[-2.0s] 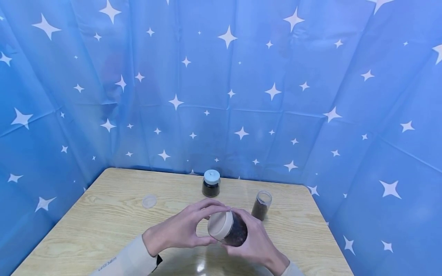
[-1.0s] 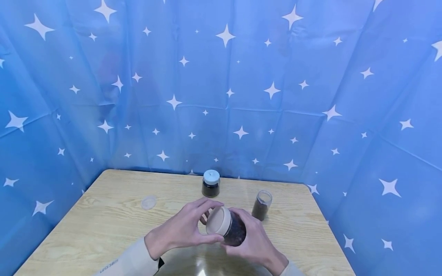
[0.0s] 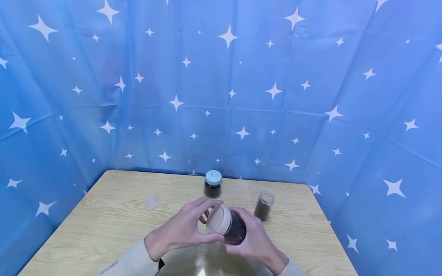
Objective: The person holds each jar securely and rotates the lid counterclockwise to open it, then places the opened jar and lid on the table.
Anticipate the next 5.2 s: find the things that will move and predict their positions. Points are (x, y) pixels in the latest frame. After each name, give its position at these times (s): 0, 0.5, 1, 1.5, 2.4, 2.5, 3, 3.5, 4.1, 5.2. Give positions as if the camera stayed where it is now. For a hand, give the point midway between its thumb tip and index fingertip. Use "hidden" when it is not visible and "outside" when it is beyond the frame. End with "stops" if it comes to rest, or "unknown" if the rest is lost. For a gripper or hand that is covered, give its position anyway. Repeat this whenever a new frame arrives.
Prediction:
beige round lid: (218, 220) (224, 222) (225, 224) (226, 224) (226, 220) (226, 219) (226, 220) (227, 222) (226, 224) (221, 222)
left hand: (228, 221) (233, 224) (233, 229) (234, 226) (237, 221) (238, 221) (236, 221) (237, 226) (233, 227) (233, 224)

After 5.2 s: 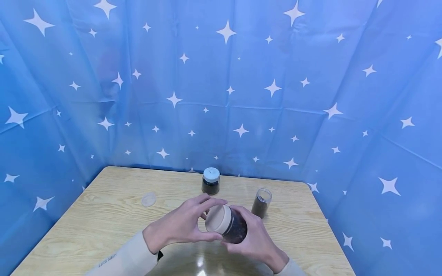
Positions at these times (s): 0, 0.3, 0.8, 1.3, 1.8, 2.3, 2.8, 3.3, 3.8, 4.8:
beige round lid: (218, 219) (217, 219) (216, 220) (217, 222) (218, 222) (218, 222) (217, 221) (216, 219) (213, 214) (194, 202)
left hand: (229, 221) (230, 221) (229, 222) (225, 225) (223, 227) (224, 226) (227, 223) (227, 222) (224, 218) (205, 201)

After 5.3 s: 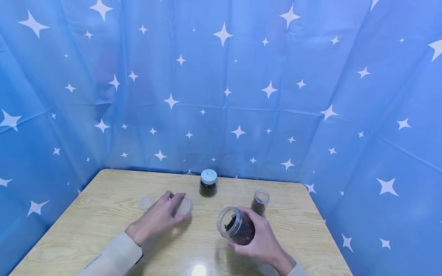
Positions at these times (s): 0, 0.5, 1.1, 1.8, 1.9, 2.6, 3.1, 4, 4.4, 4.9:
wide clear jar of dark tea leaves: (237, 226) (238, 226) (240, 225) (244, 223) (246, 223) (261, 218) (271, 214) (287, 209) (288, 208) (284, 208)
beige round lid: (183, 206) (179, 207) (178, 208) (177, 209) (176, 209) (170, 206) stops
left hand: (192, 206) (186, 210) (184, 211) (184, 211) (184, 210) (187, 208) (190, 210) (198, 215) (200, 216) (204, 218)
right hand: (237, 227) (238, 228) (239, 226) (243, 224) (246, 223) (261, 218) (271, 213) (287, 203) (290, 203) (286, 204)

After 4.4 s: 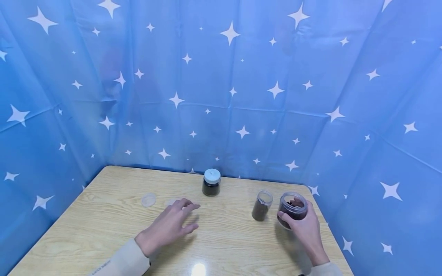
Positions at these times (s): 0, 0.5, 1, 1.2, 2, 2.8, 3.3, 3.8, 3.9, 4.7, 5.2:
left hand: (203, 216) (207, 218) (213, 220) (215, 221) (212, 220) (209, 218) (203, 216) (199, 213) (198, 213) (191, 207) (187, 205)
right hand: (294, 205) (289, 206) (290, 205) (293, 204) (288, 200) (259, 204) (241, 201) (234, 194) (233, 193) (226, 185) (221, 184)

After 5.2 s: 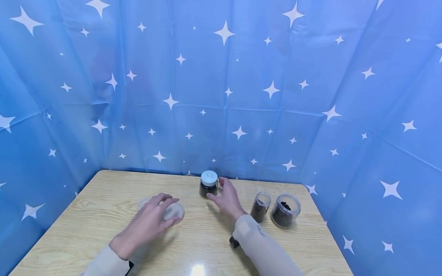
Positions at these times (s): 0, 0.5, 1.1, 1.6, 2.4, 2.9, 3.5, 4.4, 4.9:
small glass jar of dark contents: (209, 190) (209, 190) (211, 192) (214, 195) (223, 209) (231, 218) (235, 224) (235, 228) (234, 228)
light blue lid: (209, 178) (209, 179) (212, 182) (214, 184) (216, 200) (217, 210) (219, 219) (217, 224) (216, 223)
left hand: (184, 209) (182, 208) (187, 210) (192, 211) (208, 207) (220, 212) (225, 219) (226, 224) (226, 224)
right hand: (219, 186) (215, 184) (216, 189) (218, 189) (223, 205) (227, 215) (232, 222) (233, 226) (233, 228)

